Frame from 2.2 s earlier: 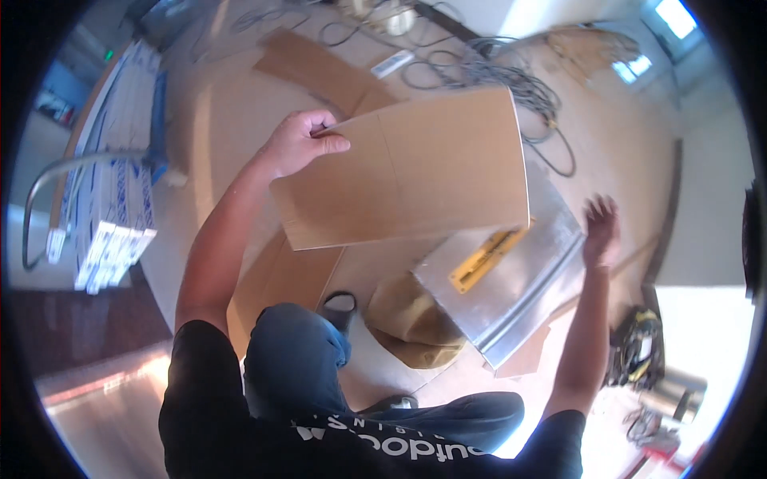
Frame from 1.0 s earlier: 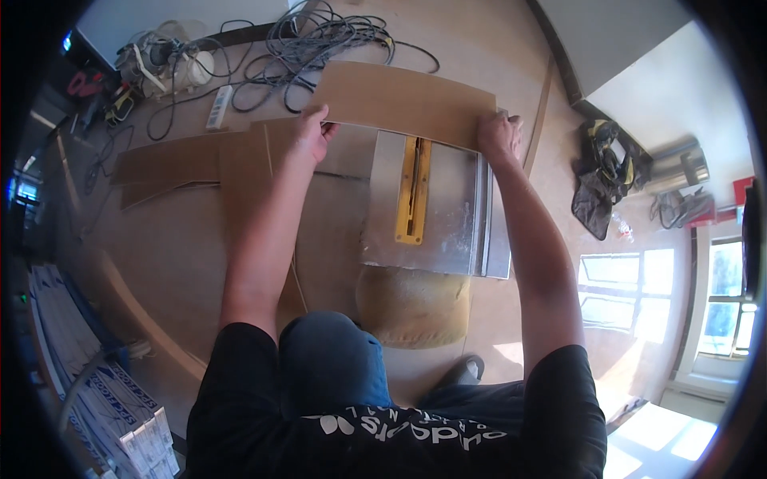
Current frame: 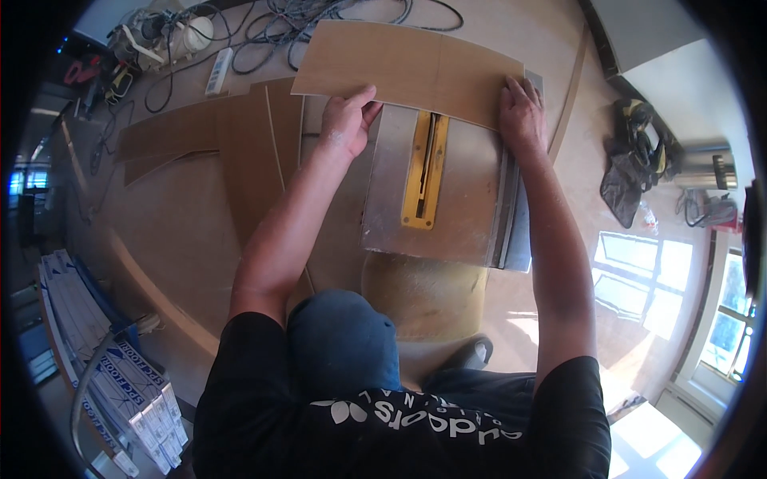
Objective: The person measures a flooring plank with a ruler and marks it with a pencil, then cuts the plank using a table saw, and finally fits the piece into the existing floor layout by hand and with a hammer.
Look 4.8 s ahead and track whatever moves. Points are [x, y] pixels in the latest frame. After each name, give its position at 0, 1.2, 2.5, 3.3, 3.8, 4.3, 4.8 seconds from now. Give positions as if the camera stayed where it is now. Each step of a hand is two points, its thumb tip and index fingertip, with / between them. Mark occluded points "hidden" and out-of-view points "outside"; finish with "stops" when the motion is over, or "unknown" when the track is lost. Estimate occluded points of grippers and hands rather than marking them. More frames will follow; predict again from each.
short wood-look flooring plank: [410, 69] [409, 76] [405, 117] [398, 146] [393, 158] [340, 163] [412, 41]
small square flooring piece: hidden hidden hidden hidden hidden [467, 194] [558, 222]
left hand: [372, 87]/[366, 80] [371, 98]/[367, 90] [361, 144]/[357, 131] [353, 181]/[351, 166] [350, 196]/[347, 179] [331, 209]/[331, 194] [408, 97]/[413, 70]
right hand: [507, 90]/[511, 77] [508, 100]/[511, 85] [508, 144]/[511, 126] [506, 177]/[510, 157] [505, 192]/[508, 171] [504, 203]/[512, 182] [555, 209]/[554, 208]

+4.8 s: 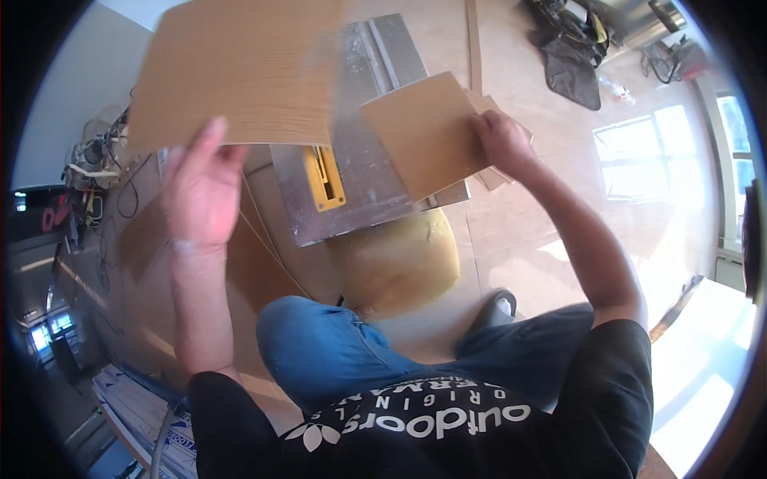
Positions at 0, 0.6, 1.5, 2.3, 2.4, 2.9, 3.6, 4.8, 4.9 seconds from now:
short wood-look flooring plank: [237, 72] [490, 136] hidden [467, 169] [467, 169] [467, 169] [467, 169] hidden hidden
small square flooring piece: [429, 134] [576, 220] [544, 262] stops
medium wood-look flooring plank: [246, 263] [246, 263] [274, 248] [191, 247] [162, 247] hidden [351, 39] [350, 61] [357, 58]
left hand: [220, 126]/[218, 105] [515, 160]/[514, 162] [272, 254]/[256, 271] [165, 278]/[168, 276] [146, 281]/[150, 277] unknown
right hand: [482, 124]/[487, 124] [567, 241]/[559, 247] [619, 176]/[619, 179] [570, 123]/[563, 118] [581, 113]/[573, 108] [303, 24]/[272, 43] [475, 31]/[471, 29] [448, 63]/[444, 67] [455, 64]/[452, 70]

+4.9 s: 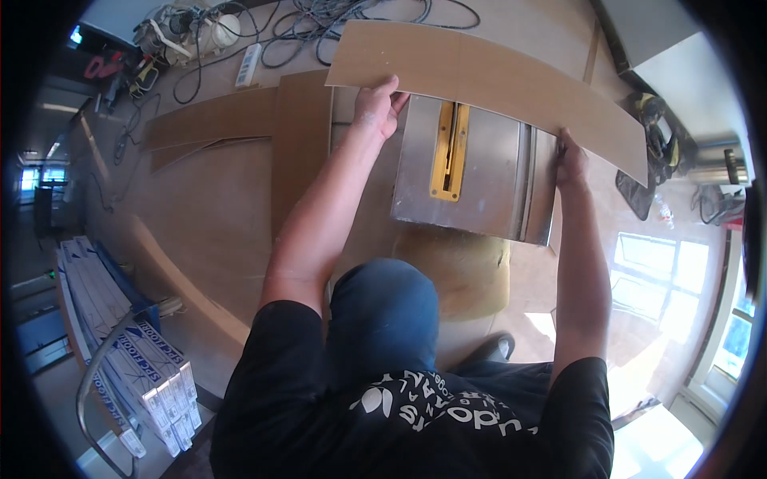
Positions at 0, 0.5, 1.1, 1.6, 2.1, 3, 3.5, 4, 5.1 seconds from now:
medium wood-look flooring plank: [494, 80] [492, 84] [492, 97] [489, 112] [487, 126] [482, 150] [483, 165] [591, 222] [570, 317]
small flooring offcut: hidden hidden hidden hidden hidden hidden hidden [391, 4] [541, 218]
left hand: [394, 76]/[390, 71] [393, 84]/[386, 77] [391, 102]/[387, 94] [386, 119]/[381, 110] [382, 136]/[379, 126] [377, 163]/[377, 154] [371, 176]/[373, 167] [381, 26]/[380, 6] [296, 28]/[297, 33]
right hand: [563, 129]/[556, 131] [566, 139]/[554, 145] [567, 160]/[558, 161] [559, 182]/[557, 173] [558, 196]/[559, 185] [562, 214]/[549, 223] [559, 224]/[549, 231] [637, 243]/[631, 235] [586, 351]/[581, 353]

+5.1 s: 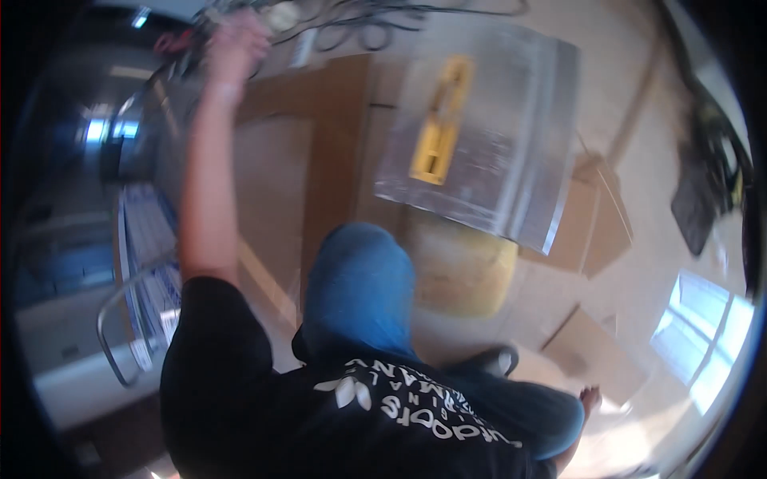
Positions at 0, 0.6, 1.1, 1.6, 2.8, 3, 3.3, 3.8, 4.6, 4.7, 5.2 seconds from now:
long wood-look flooring plank: [334, 168] [326, 182] hidden hidden [526, 65] [526, 66] [522, 66] [525, 68] [524, 72] [525, 75] [520, 84]
left hand: [281, 39]/[285, 42] [307, 188]/[309, 193] unknown
right hand: [605, 390]/[599, 390] [675, 239]/[668, 249] [712, 97]/[706, 92] unknown

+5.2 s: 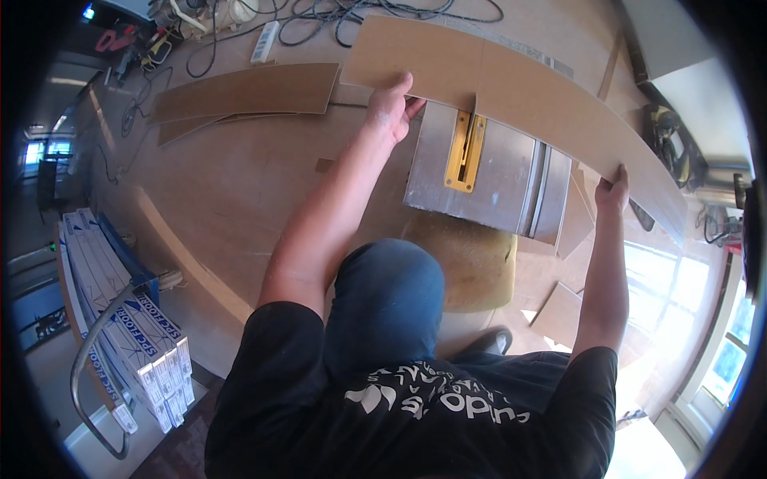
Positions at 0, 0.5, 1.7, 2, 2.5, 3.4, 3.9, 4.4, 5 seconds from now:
long wood-look flooring plank: [525, 96] [531, 113] [519, 142] [517, 148] [512, 156] [574, 149] [569, 89] [163, 70] outside
left hand: [409, 75]/[409, 73] [408, 90]/[408, 87] [397, 124]/[398, 121] [393, 135]/[396, 131] [390, 149]/[390, 145] [352, 176]/[356, 182] outside [112, 121]/[109, 104] [189, 110]/[185, 82]
right hand: [623, 167]/[622, 164] [623, 181]/[621, 177] [619, 207]/[616, 202] [618, 213]/[615, 208] [618, 222]/[615, 215] [665, 217]/[658, 204] [607, 139]/[580, 120] [540, 39]/[545, 37] [587, 222]/[588, 219]

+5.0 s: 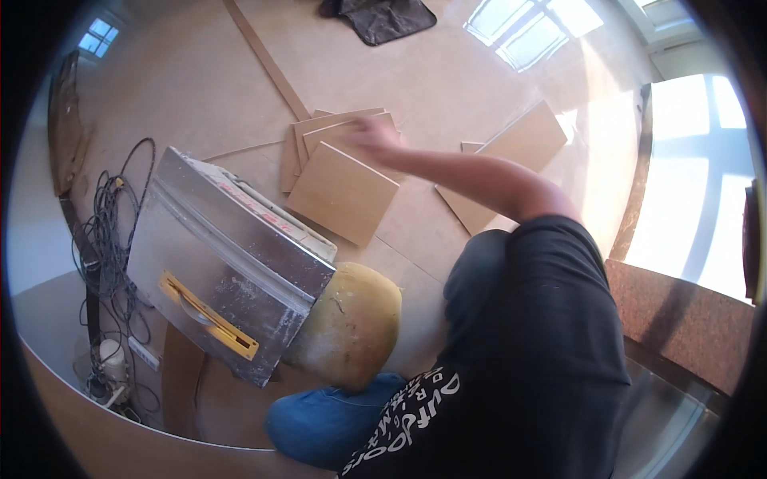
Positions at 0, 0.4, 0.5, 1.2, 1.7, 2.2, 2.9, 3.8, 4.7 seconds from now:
small square flooring piece: [471, 148] [471, 148] [471, 148] [478, 172] [493, 237] outside hidden hidden outside
medium wood-look flooring plank: [509, 158] [511, 166] [492, 161] [507, 135] hidden hidden hidden hidden hidden
long wood-look flooring plank: [114, 450] [106, 372] [101, 392] [116, 357] hidden hidden hidden hidden hidden
left hand: outside [158, 448]/[145, 436] [164, 456]/[146, 440] [171, 453]/[169, 448] unknown
right hand: [359, 135]/[362, 125] [504, 186]/[514, 196] [496, 181]/[504, 192] [507, 163]/[502, 157] [732, 237]/[688, 199] unknown

